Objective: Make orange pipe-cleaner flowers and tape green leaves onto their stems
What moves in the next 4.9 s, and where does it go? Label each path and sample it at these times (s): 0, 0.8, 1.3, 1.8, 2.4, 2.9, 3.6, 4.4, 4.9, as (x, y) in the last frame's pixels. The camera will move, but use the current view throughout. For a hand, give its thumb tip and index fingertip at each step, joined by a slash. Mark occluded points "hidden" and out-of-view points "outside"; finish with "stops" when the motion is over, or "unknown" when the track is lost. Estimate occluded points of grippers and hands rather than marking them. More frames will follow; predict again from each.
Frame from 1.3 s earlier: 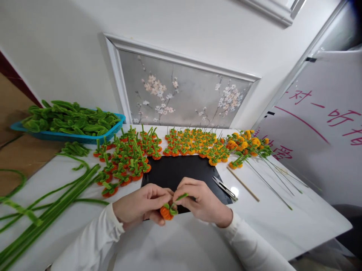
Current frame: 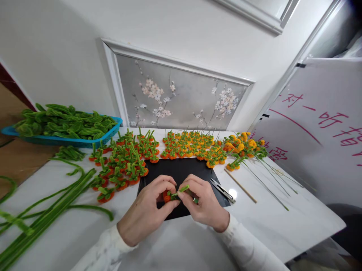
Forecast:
orange pipe-cleaner flower: (167, 196) (167, 199) (165, 221) (166, 204) (168, 219) (168, 216) (167, 216) (167, 214) (168, 213)
left hand: (178, 200)/(177, 199) (178, 201)/(176, 203) (174, 214)/(177, 218) (176, 205)/(172, 212) (174, 210)/(173, 220) (176, 208)/(170, 219) (176, 204)/(172, 220) (176, 202)/(175, 209) (177, 200)/(179, 207)
right hand: (181, 194)/(178, 197) (180, 196)/(180, 199) (179, 202)/(176, 207) (179, 204)/(176, 207) (177, 205)/(174, 211) (179, 201)/(177, 209) (180, 199)/(177, 204) (179, 197)/(172, 197) (183, 195)/(178, 200)

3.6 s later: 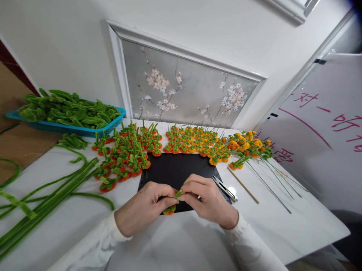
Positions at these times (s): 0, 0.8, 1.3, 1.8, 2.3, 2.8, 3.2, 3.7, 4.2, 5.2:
orange pipe-cleaner flower: (169, 210) (168, 208) (170, 207) (165, 205) (168, 202) (171, 202) (167, 205) (166, 206) (168, 202) (167, 208)
left hand: (178, 198)/(173, 214) (178, 196)/(176, 203) (179, 194)/(181, 201) (179, 190)/(174, 197) (178, 186)/(177, 199) (181, 191)/(179, 193) (178, 189)/(175, 197) (178, 187)/(177, 202) (177, 191)/(178, 186) (178, 194)/(181, 185)
right hand: (182, 194)/(179, 198) (181, 192)/(174, 191) (186, 190)/(180, 195) (186, 185)/(180, 185) (185, 186)/(178, 179) (186, 185)/(178, 190) (184, 185)/(179, 186) (185, 185)/(176, 186) (186, 185)/(178, 190) (182, 190)/(177, 197)

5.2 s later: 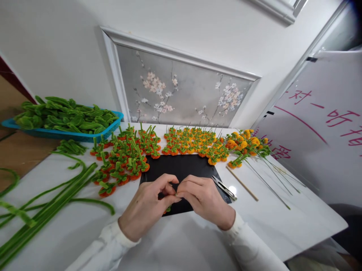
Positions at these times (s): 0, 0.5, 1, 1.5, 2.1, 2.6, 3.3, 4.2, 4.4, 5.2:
orange pipe-cleaner flower: (167, 210) (166, 213) (167, 217) (168, 217) (166, 216) (154, 220) (151, 227) (156, 201) (156, 201) (155, 205)
green floral tape roll: hidden hidden hidden (200, 197) (186, 199) stops
metal thread snips: (225, 188) (225, 188) (225, 188) (223, 183) (222, 180) (181, 222) (176, 222) (217, 183) stops
left hand: (177, 196)/(180, 187) (174, 195)/(186, 181) (179, 198)/(183, 180) (183, 196)/(180, 181) (177, 189)/(172, 190) (172, 197)/(164, 194) (169, 205)/(165, 208) (164, 186)/(164, 177) (164, 186)/(168, 176) (165, 192)/(168, 182)
right hand: (181, 192)/(177, 199) (181, 191)/(178, 199) (179, 193)/(180, 201) (196, 171)/(190, 176) (227, 181)/(225, 185) (178, 204)/(169, 222) (170, 205)/(169, 219) (190, 182)/(188, 175) (173, 175)/(167, 179) (171, 186)/(167, 191)

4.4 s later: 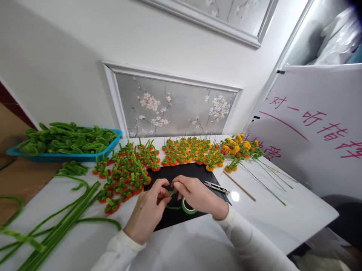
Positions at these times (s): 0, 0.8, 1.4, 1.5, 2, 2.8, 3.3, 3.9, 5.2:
orange pipe-cleaner flower: (163, 212) (163, 216) hidden hidden hidden hidden hidden hidden (171, 162)
left hand: (168, 196)/(171, 186) (171, 201)/(172, 191) (169, 201)/(175, 192) (168, 202)/(174, 193) (168, 201)/(175, 190) (170, 195)/(174, 197) (168, 196)/(172, 205) (170, 194)/(173, 200) (164, 194)/(173, 184)
right hand: (176, 184)/(171, 189) (175, 194)/(172, 200) (175, 196)/(175, 198) (177, 195)/(175, 200) (177, 196)/(177, 200) (176, 194)/(178, 197) (178, 194)/(177, 197) (174, 192)/(177, 201) (169, 143)/(169, 145)

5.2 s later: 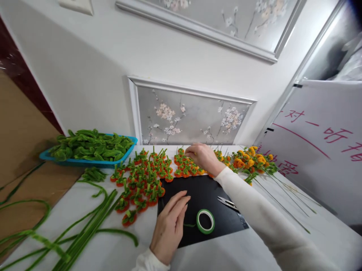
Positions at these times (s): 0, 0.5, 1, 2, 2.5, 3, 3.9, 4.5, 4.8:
orange pipe-cleaner flower: (186, 172) (190, 173) (190, 173) (189, 170) (193, 170) stops
left hand: (183, 207)/(191, 198) (180, 205)/(189, 196) (191, 186)/(195, 177) (187, 172)/(189, 170) (195, 184)/(197, 189) (193, 196)/(197, 196) (190, 188)/(191, 181) (195, 193)/(191, 183) (187, 185)/(188, 182)
right hand: (186, 154)/(186, 155) (209, 161)/(209, 165) (219, 158)/(217, 163) (210, 164)/(212, 166) (223, 158)/(217, 155) (205, 157)/(205, 153) (199, 186)/(195, 179) (195, 193)/(195, 191) (200, 186)/(196, 180)

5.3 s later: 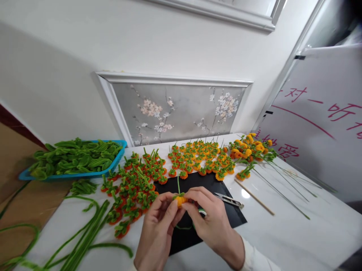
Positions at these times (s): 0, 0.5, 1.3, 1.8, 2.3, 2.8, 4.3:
yellow-orange pipe-cleaner flower: (180, 200) (182, 202) (181, 206) (184, 205) (184, 202) (191, 214) hidden
left hand: (176, 201)/(173, 197) (177, 199)/(175, 189) (186, 212)/(180, 196) (186, 212)/(180, 201) (187, 209)/(179, 193) (195, 217)/(191, 209) (187, 205)/(191, 205)
right hand: (187, 203)/(181, 202) (191, 197)/(186, 199) (191, 205)/(182, 202) (189, 210)/(183, 199) (197, 202)/(191, 184) (195, 204)/(184, 206) (209, 152)/(208, 155)

